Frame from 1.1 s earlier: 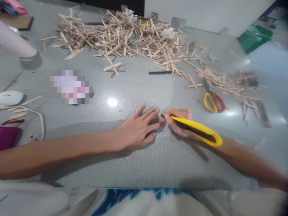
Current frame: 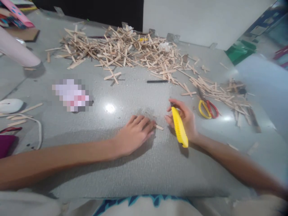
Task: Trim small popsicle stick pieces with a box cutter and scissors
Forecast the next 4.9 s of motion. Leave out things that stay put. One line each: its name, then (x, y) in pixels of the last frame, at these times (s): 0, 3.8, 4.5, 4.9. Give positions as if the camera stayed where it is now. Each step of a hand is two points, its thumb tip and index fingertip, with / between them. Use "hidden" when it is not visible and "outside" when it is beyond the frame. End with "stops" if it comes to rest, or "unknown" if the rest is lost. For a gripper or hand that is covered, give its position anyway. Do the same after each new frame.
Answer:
yellow box cutter: (179, 125) (161, 110) (180, 109) (179, 111)
small popsicle stick: (157, 126) hidden (143, 117) (148, 113)
left hand: (150, 130)/(154, 124) (147, 114)/(142, 116) (150, 122)/(149, 110) (148, 121)/(149, 120)
right hand: (163, 117)/(168, 103) (164, 111)/(141, 101) (174, 108)/(173, 108) (172, 112)/(168, 102)

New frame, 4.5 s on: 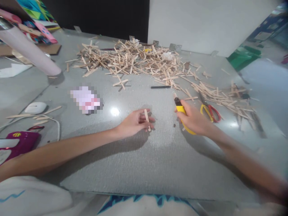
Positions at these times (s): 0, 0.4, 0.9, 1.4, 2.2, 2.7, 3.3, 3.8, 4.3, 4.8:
yellow box cutter: (182, 112) (181, 114) (172, 122) (172, 123) (170, 125) (167, 127) (167, 128) (165, 128) (164, 126) (175, 120)
small popsicle stick: (147, 119) (152, 116) (153, 123) (154, 124) (154, 125) (154, 126) (154, 125) (154, 124) (154, 123) (152, 117)
left hand: (153, 124)/(153, 113) (151, 123)/(153, 123) (150, 122)/(148, 129) (151, 123)/(147, 130) (149, 124)/(146, 130) (149, 125)/(146, 131) (148, 125)/(146, 131) (148, 124)/(145, 130) (148, 124)/(146, 130) (156, 122)/(154, 123)
right hand: (176, 111)/(175, 112) (174, 116)/(171, 106) (171, 128)/(168, 127) (171, 126)/(168, 128) (171, 127)/(176, 127) (177, 123)/(177, 129) (177, 123)/(177, 129) (176, 125)/(175, 132) (177, 123)/(176, 130) (172, 122)/(179, 123)

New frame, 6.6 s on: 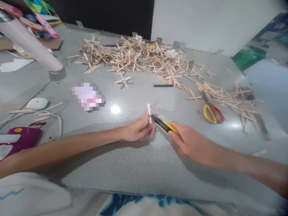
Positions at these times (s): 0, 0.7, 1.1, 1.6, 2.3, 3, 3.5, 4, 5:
yellow box cutter: (167, 127) (170, 128) (169, 128) (169, 128) (167, 130) (164, 133) (172, 129) (170, 127) (168, 133)
left hand: (155, 126)/(157, 105) (155, 129)/(160, 110) (155, 129)/(160, 109) (154, 131)/(159, 109) (154, 129)/(160, 108) (155, 129)/(159, 107) (156, 120)/(157, 104) (155, 123)/(154, 104) (153, 127)/(158, 111)
right hand: (167, 134)/(167, 139) (167, 137)/(168, 145) (167, 136)/(169, 144) (167, 138)/(169, 145) (167, 136)/(168, 142) (166, 139)/(165, 142) (170, 134)/(170, 138) (171, 135)/(169, 137) (169, 140)/(171, 145)

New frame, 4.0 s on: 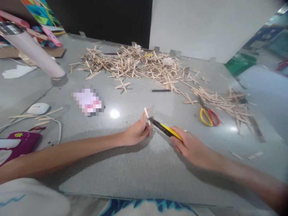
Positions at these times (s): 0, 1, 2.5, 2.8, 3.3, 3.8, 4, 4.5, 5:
yellow box cutter: (167, 131) (166, 137) (170, 133) (174, 138) (172, 135) (172, 134) (173, 134) (175, 134) (188, 128)
small popsicle stick: (147, 116) (149, 119) (150, 119) (153, 120) (153, 122) (153, 124) (153, 124) (154, 125) (147, 119)
left hand: (153, 127)/(152, 108) (152, 131)/(156, 115) (153, 132)/(158, 114) (154, 132)/(160, 117) (160, 132)/(154, 126) (161, 135)/(154, 129) (161, 135)/(154, 128) (160, 136)/(155, 129) (158, 129)/(151, 122)
right hand: (169, 138)/(167, 141) (167, 143)/(169, 148) (169, 137)/(176, 146) (167, 141)/(176, 147) (166, 138)/(178, 146) (169, 139)/(181, 145) (171, 140)/(182, 145) (172, 139)/(184, 145) (184, 132)/(197, 142)

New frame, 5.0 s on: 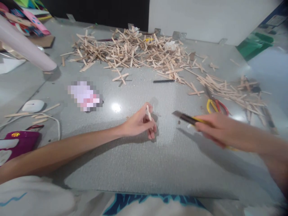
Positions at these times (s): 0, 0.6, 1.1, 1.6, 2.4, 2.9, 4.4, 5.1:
yellow box cutter: (194, 122) (183, 120) (181, 122) (186, 121) (193, 125) (198, 118) (174, 129) (173, 126)
small popsicle stick: (149, 113) (152, 113) (154, 112) (153, 110) (158, 115) (159, 117) (159, 123) (159, 123)
left hand: (161, 124)/(154, 116) (162, 119)/(156, 120) (162, 119)/(159, 112) (159, 110)/(153, 111) (155, 114)/(152, 120) (157, 116)/(155, 121) (155, 122)/(150, 130) (154, 122)/(149, 130)
right hand: (190, 125)/(204, 137) (180, 124)/(183, 129) (177, 125)/(180, 130) (184, 126)/(185, 129) (190, 131)/(188, 130) (194, 124)/(193, 125) (178, 132)/(179, 129) (176, 128)/(179, 128)

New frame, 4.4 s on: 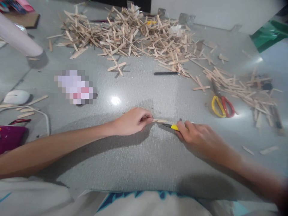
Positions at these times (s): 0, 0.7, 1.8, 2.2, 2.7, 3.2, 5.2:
small popsicle stick: (158, 121) (158, 122) (158, 122) (158, 122) (158, 121) (158, 121) (151, 107)
left hand: (154, 119)/(148, 128) (153, 120)/(147, 128) (154, 120)/(148, 128) (154, 120)/(148, 128) (153, 121)/(148, 128) (153, 120)/(147, 128) (158, 121)/(158, 103)
right hand: (179, 131)/(180, 128) (176, 126)/(179, 126) (176, 130)/(178, 127) (177, 130)/(179, 127) (181, 125)/(182, 127) (181, 123)/(182, 126) (174, 132)/(169, 131)

